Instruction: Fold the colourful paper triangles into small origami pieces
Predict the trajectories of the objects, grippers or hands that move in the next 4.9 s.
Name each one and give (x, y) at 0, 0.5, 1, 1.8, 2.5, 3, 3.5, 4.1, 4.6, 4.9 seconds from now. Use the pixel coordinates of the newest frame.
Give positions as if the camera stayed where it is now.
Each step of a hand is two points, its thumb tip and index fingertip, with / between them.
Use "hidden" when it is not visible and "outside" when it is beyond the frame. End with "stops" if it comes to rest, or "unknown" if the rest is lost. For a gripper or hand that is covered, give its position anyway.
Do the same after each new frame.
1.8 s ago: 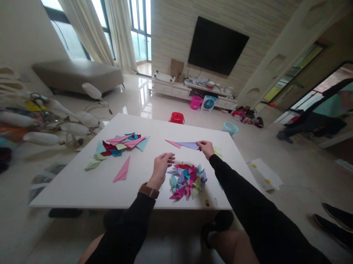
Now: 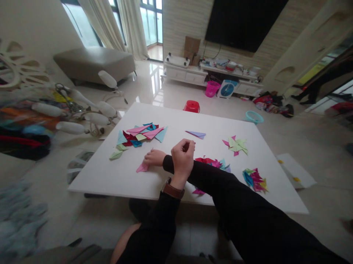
pink paper triangle: (142, 167) (161, 146) (234, 156) (233, 157) (233, 156) (235, 159) (236, 164) (234, 163) (230, 168) (229, 168)
left hand: (193, 141)/(195, 145) (189, 139)/(192, 143) (233, 171)/(231, 164) (236, 168)/(227, 159) (236, 171)/(231, 164) (232, 171)/(225, 166) (220, 163)/(223, 162) (218, 160)/(223, 159) (221, 168)/(221, 166) (220, 168)/(220, 169)
right hand: (147, 161)/(147, 164) (178, 147)/(179, 150) (233, 164)/(232, 165) (237, 162)/(234, 161) (233, 163)/(234, 159) (245, 157)/(243, 159) (259, 155)/(253, 156) (247, 161)/(247, 161) (242, 164)/(238, 161) (242, 163)/(240, 158)

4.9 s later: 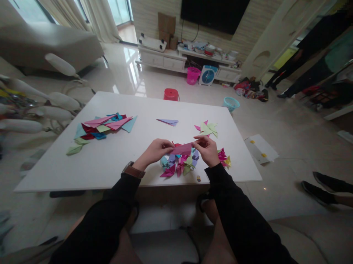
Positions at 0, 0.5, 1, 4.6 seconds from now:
pink paper triangle: (183, 149) (182, 148) (182, 148) (171, 120)
right hand: (192, 143)/(193, 139) (197, 139)/(197, 137) (193, 141)/(193, 145) (203, 149)/(202, 151)

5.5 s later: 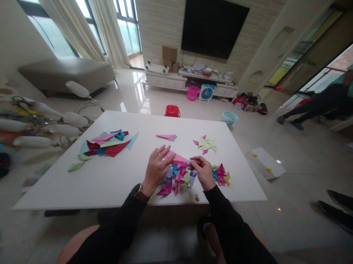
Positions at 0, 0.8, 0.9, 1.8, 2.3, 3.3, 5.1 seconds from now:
pink paper triangle: (176, 158) (179, 164) (179, 164) (179, 163) (163, 156) (176, 146) (169, 137)
left hand: (170, 160)/(176, 156) (176, 166)/(177, 166) (176, 166)/(176, 166) (175, 165)/(176, 166) (161, 151)/(158, 152) (160, 146)/(158, 149) unknown
right hand: (190, 160)/(191, 160) (185, 163)/(188, 161) (185, 163)/(188, 161) (185, 163)/(187, 162) (210, 155)/(215, 145) (211, 154)/(209, 150) (217, 158)/(211, 161)

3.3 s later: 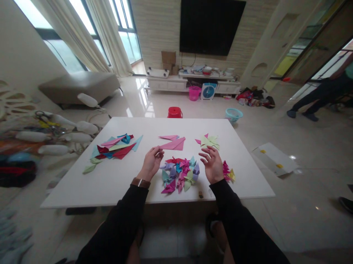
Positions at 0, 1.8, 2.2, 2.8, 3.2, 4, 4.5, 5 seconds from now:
pink paper triangle: (175, 144) (171, 136) stops
red paper triangle: (122, 153) hidden (140, 143) (181, 165) (182, 162) (185, 161) (181, 163) (182, 163)
right hand: (208, 149)/(207, 146) (214, 153)/(208, 156) (211, 152)/(205, 155) (188, 163)/(189, 158) (181, 163)/(181, 155) stops

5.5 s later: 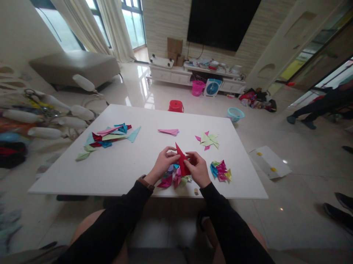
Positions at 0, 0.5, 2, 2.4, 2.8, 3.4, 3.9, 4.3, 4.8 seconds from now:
red paper triangle: (182, 161) (180, 162) (180, 159) (179, 157) (180, 158) (182, 149) (180, 156) (184, 157) (185, 151)
left hand: (181, 156)/(178, 152) (177, 150)/(175, 153) (171, 145)/(172, 147) (170, 145)/(170, 146) (173, 150)/(171, 149) (169, 151)/(166, 151) (170, 156)/(169, 155) (172, 158)/(173, 158) (172, 154)/(172, 153)
right hand: (184, 161)/(185, 154) (183, 161)/(182, 159) (186, 161)/(185, 159) (187, 161)/(185, 159) (187, 160)/(186, 158) (198, 151)/(200, 148) (188, 155)/(189, 154) (194, 153)/(195, 152) (198, 152)/(198, 154)

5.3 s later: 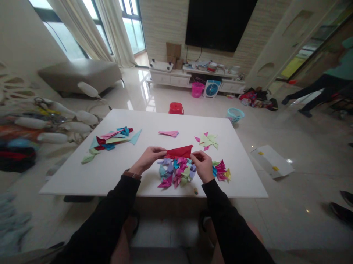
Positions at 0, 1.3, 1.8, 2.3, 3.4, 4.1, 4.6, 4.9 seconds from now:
red paper triangle: (180, 152) (169, 133) stops
light green paper triangle: (116, 140) (116, 140) (116, 140) hidden (176, 160) (176, 158) (183, 162) (182, 161)
left hand: (168, 153)/(167, 153) (149, 135)/(148, 134) (121, 142)/(122, 141) unknown
right hand: (190, 155)/(192, 157) (186, 163)/(186, 164) (185, 164)/(185, 166) (186, 165)/(185, 166) (180, 159)/(179, 157) (177, 159)/(177, 156) (186, 158)/(185, 154) (186, 158)/(187, 153)

